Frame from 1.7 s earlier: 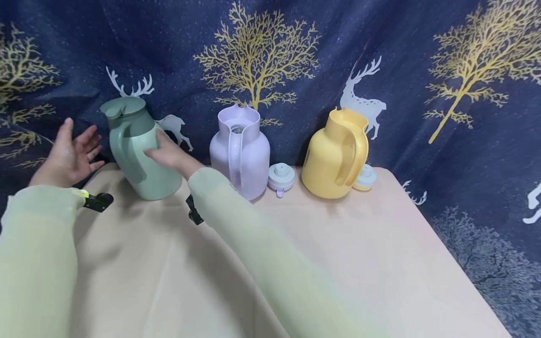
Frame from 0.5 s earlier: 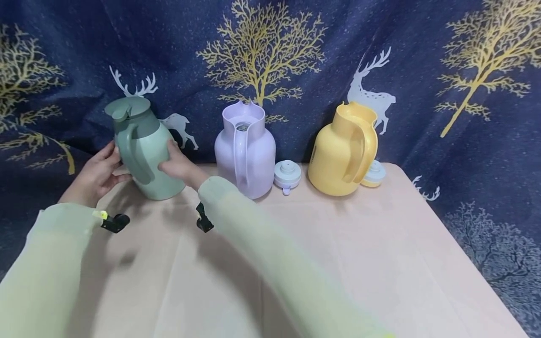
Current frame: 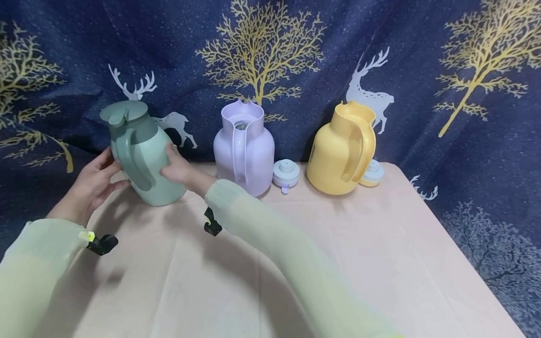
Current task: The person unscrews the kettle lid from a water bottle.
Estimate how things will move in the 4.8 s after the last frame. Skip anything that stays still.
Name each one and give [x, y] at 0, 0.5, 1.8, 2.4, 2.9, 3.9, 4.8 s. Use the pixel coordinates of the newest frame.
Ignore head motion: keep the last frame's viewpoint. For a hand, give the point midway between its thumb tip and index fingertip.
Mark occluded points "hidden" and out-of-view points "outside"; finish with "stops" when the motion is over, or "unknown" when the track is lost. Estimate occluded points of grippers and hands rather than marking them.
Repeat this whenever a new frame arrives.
green thermos kettle: [148, 161] [151, 169] [165, 192] [172, 200] [188, 205] [220, 215] [249, 218]
green kettle lid with thumb lever: [124, 112] [124, 117] [149, 138] [155, 147] [175, 153] [215, 163] [248, 166]
left hand: [119, 149] [120, 157] [135, 185] [147, 197] [162, 203] [196, 212] [225, 212]
right hand: [162, 155] [166, 162] [184, 181] [193, 191] [210, 199] [244, 214] [275, 222]

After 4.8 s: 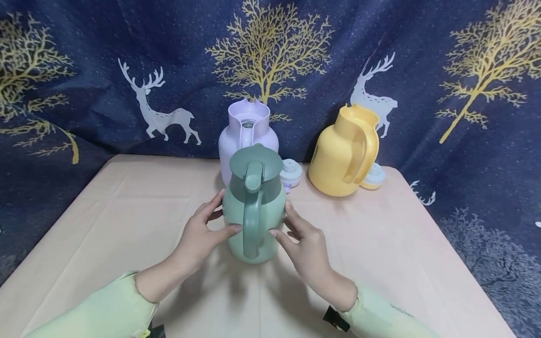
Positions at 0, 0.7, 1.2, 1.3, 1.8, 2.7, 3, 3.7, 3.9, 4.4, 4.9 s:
green thermos kettle: [254, 214] [255, 215] [251, 215] [250, 215] [248, 214] stops
green kettle lid with thumb lever: [255, 163] [257, 164] [251, 164] [250, 163] [248, 163] stops
left hand: [230, 208] [233, 205] [229, 206] [227, 206] [225, 204] [213, 188] [239, 218] [246, 219] [247, 217] [247, 218] [246, 224]
right hand: [279, 219] [280, 205] [276, 206] [274, 206] [273, 206] [270, 205] [270, 205] [268, 165] [260, 157] [246, 163] [242, 163]

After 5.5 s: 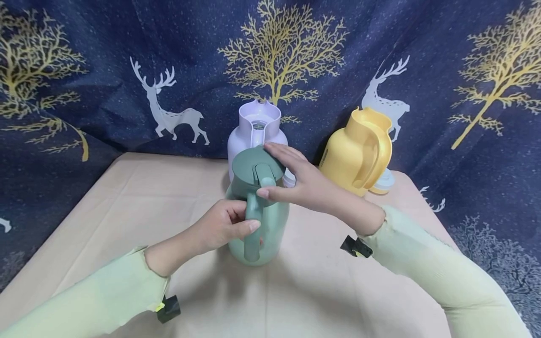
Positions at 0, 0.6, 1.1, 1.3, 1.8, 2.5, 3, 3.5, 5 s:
right hand: [262, 167] [269, 166] [274, 167] [275, 166] [263, 164] [262, 167] [265, 169] [255, 168] [257, 165]

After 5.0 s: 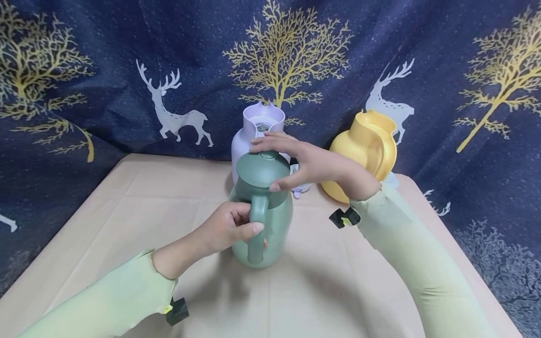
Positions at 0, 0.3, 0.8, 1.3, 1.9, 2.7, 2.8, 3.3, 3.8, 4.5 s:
right hand: [261, 167] [266, 160] [264, 161] [270, 157] [265, 168] [265, 167] [263, 168] [268, 166] [259, 170] [263, 157]

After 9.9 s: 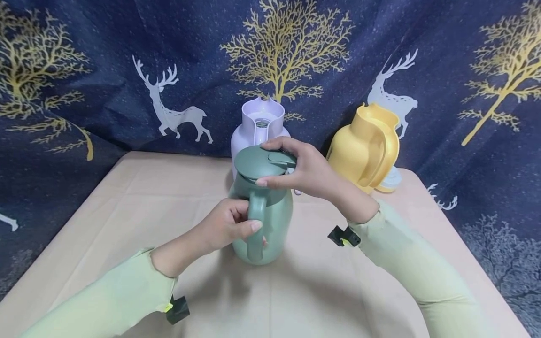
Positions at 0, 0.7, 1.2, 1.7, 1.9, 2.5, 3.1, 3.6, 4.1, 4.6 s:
right hand: [260, 165] [256, 164] [257, 164] [262, 167] [265, 161] [282, 155] [262, 163] [270, 142] [266, 160] [260, 158]

